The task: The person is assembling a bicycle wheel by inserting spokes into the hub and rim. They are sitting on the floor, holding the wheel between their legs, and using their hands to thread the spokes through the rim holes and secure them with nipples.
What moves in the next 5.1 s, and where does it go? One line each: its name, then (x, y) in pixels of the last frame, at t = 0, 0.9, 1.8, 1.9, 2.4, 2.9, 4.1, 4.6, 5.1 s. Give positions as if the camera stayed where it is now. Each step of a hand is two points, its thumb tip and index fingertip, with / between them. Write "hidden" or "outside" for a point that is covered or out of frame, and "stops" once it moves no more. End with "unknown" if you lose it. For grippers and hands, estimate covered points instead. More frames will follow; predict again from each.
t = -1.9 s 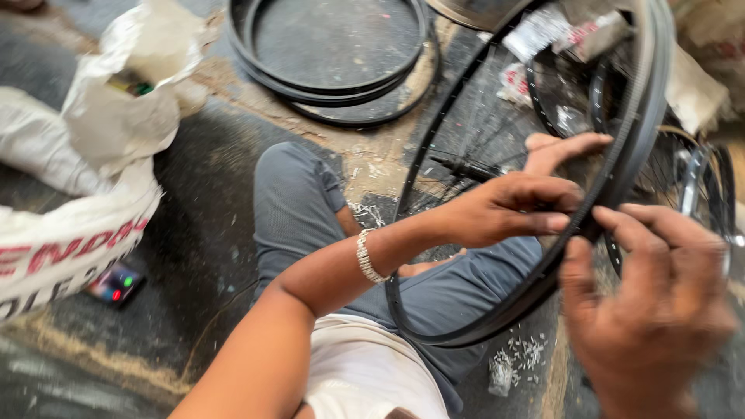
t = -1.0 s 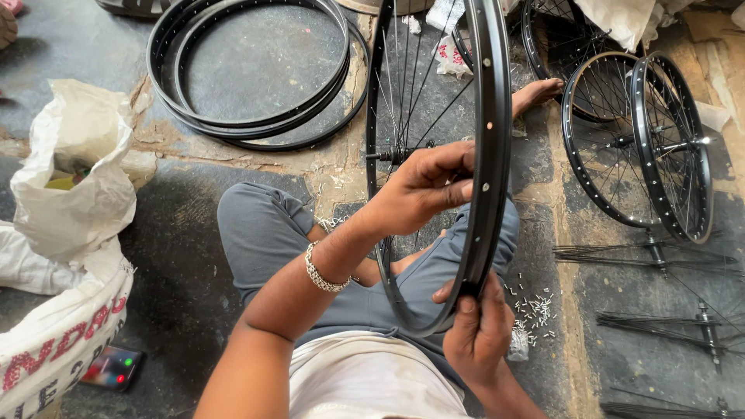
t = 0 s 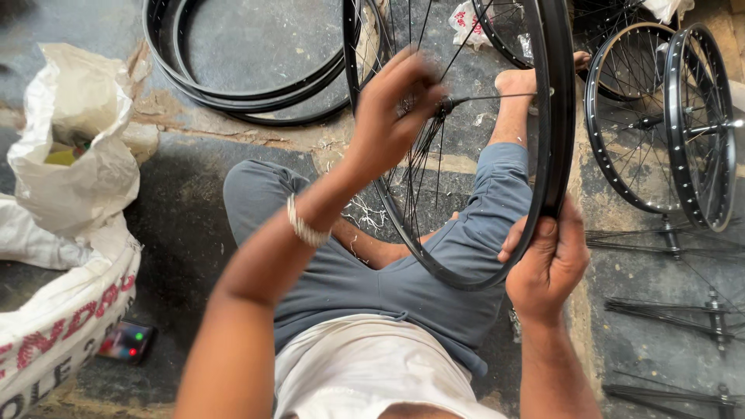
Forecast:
partly laced black bicycle wheel: (454, 107) (429, 113) (416, 121) (416, 118) (423, 112) (429, 109) (415, 107) (425, 108) (437, 111)
left hand: (436, 94)/(430, 88) (427, 171)/(426, 185) (395, 146)/(395, 131) (398, 143)/(396, 126) (395, 144)/(397, 141) (403, 151)/(404, 147) (401, 150)/(394, 144) (405, 167)/(405, 151) (442, 186)/(427, 170)
right hand: (548, 217)/(548, 181) (456, 265)/(449, 251) (458, 262)/(450, 254) (456, 262)/(448, 254) (459, 250)/(450, 244) (464, 244)/(457, 237) (473, 243)/(467, 236) (478, 241)/(472, 233) (483, 240)/(476, 230)

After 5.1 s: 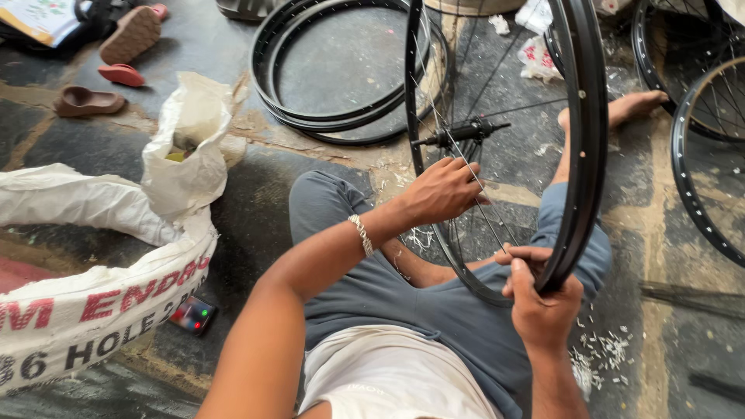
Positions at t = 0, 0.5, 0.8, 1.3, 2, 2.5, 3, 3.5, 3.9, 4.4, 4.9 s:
partly laced black bicycle wheel: (483, 133) (460, 133) (448, 137) (424, 142) (426, 146) (450, 166) (449, 162) (452, 163) (456, 166) (466, 158) (458, 158)
small silver spoke nipple: hidden hidden hidden hidden hidden hidden hidden hidden (591, 285) (580, 259) (492, 259)
left hand: (485, 207)/(472, 190) (481, 198)/(478, 186) (507, 234)/(518, 213) (491, 251)/(484, 230) (455, 238)/(450, 221) (464, 255)/(464, 240) (465, 249)/(469, 236) (476, 255)/(476, 238) (482, 267)/(480, 238) (491, 276)/(488, 245) (495, 276)/(490, 244)
right hand: (518, 261)/(512, 250) (525, 266)/(536, 248) (520, 271)/(524, 260) (472, 301)/(489, 284) (577, 339)/(584, 329) (569, 331)/(580, 328) (579, 322)/(588, 324) (584, 306)/(594, 302) (603, 285)/(589, 282) (594, 269)/(584, 255) (501, 268)/(509, 252)

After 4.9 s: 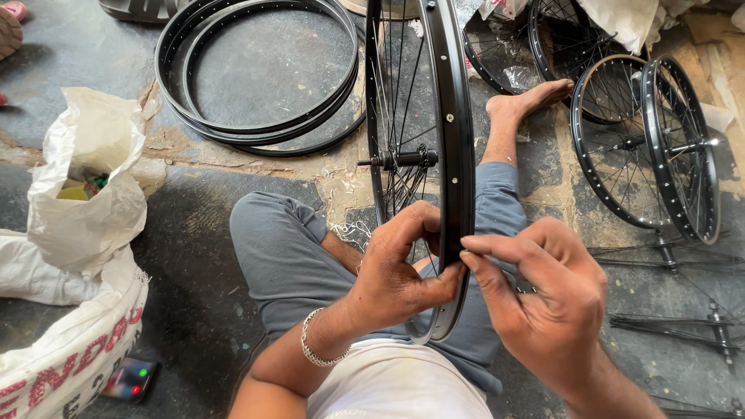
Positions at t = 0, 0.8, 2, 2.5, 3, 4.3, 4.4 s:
left hand: (463, 264)/(456, 234) (471, 261)/(463, 232) (480, 273)/(473, 233) (480, 272)/(474, 234) (464, 266)/(475, 236) (472, 235)/(482, 229) (468, 240)/(478, 229)
right hand: (470, 255)/(477, 238) (478, 245)/(485, 223) (484, 251)/(492, 235) (480, 247)/(492, 234) (486, 253)/(491, 234) (490, 251)/(499, 233) (489, 253)/(503, 236)

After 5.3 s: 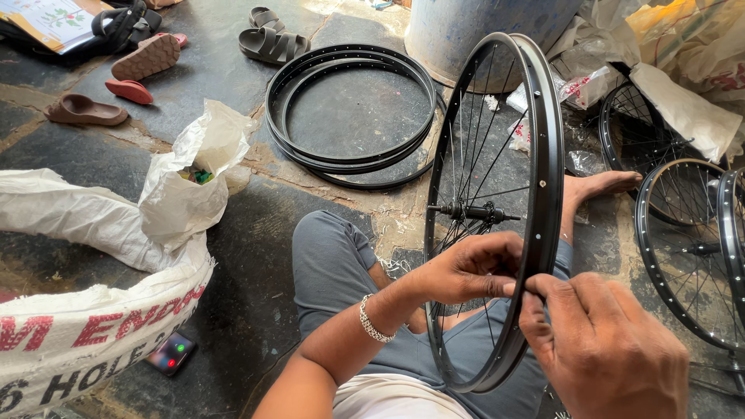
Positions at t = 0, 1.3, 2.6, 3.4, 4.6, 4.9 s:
partly laced black bicycle wheel: (489, 212) (497, 213) (510, 211) (506, 213) (510, 216) (505, 212)
left hand: (512, 288)/(527, 279) (511, 288)/(514, 286) (518, 319)/(528, 285) (510, 311)/(525, 318) (516, 305)/(526, 310) (522, 302)/(533, 306)
right hand: (532, 300)/(550, 291) (487, 377)/(481, 377) (576, 299)/(579, 298) (562, 298)/(569, 294) (532, 323)/(550, 314) (546, 328)/(557, 314)

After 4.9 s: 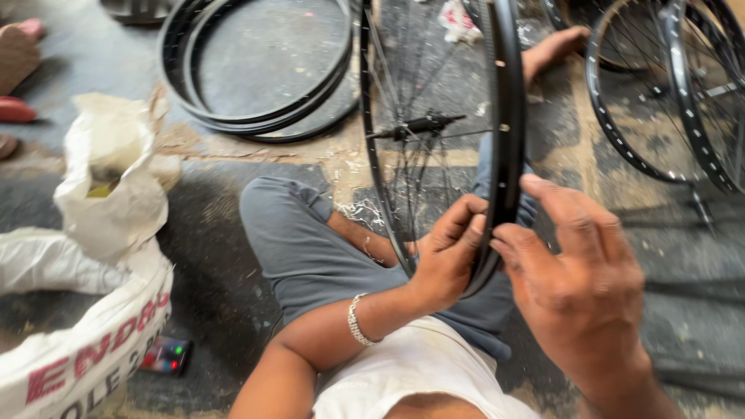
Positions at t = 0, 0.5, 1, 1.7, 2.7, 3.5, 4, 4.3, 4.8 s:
partly laced black bicycle wheel: (435, 126) (424, 128) (428, 128) (427, 125) (441, 126) (443, 121) (436, 122) (433, 119) (420, 99)
left hand: (479, 219)/(491, 219) (487, 225)/(502, 229) (488, 224)/(503, 232) (503, 212)/(508, 238) (472, 210)/(506, 223) (473, 211)/(491, 218) (480, 219)/(504, 214) (498, 199)/(515, 206) (506, 110)/(526, 114)
right hand: (502, 245)/(508, 229) (505, 254)/(512, 235) (506, 245)/(517, 228) (516, 245)/(528, 233) (486, 259)/(529, 230) (474, 289)/(485, 246) (484, 287)/(462, 269) (495, 277)/(466, 265) (520, 217)/(495, 225)

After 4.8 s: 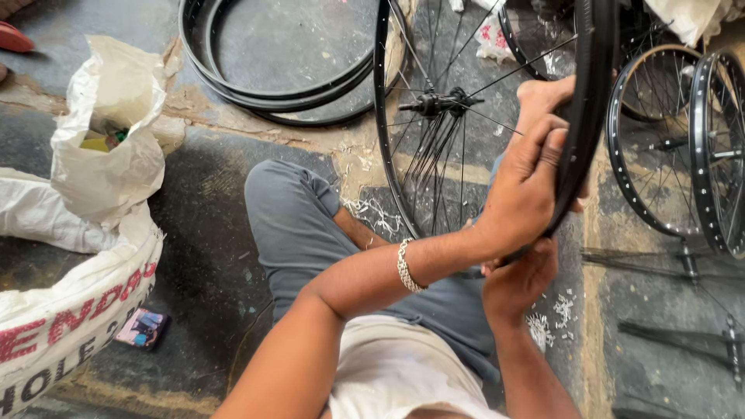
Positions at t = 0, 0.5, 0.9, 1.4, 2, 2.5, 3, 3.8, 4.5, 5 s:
partly laced black bicycle wheel: (471, 105) (466, 109) (479, 109) (478, 113) (452, 114) (450, 114) (452, 113) (453, 114) (456, 120) (438, 127)
left hand: (571, 133)/(586, 141) (548, 132)/(567, 160) (449, 177)/(434, 165) (443, 176)/(433, 177) (432, 176)/(424, 185) (427, 166)/(424, 177) (428, 164)/(421, 168) (430, 141)/(423, 152) (428, 141)/(438, 151) (401, 158)/(417, 157)
right hand: (548, 241)/(518, 244) (536, 240)/(506, 243) (538, 251)/(508, 251) (528, 255)/(501, 256) (513, 252)/(490, 256) (510, 252)/(486, 259) (515, 251)/(490, 256) (514, 252)/(488, 257) (480, 256)/(475, 241) (437, 283)/(451, 266)

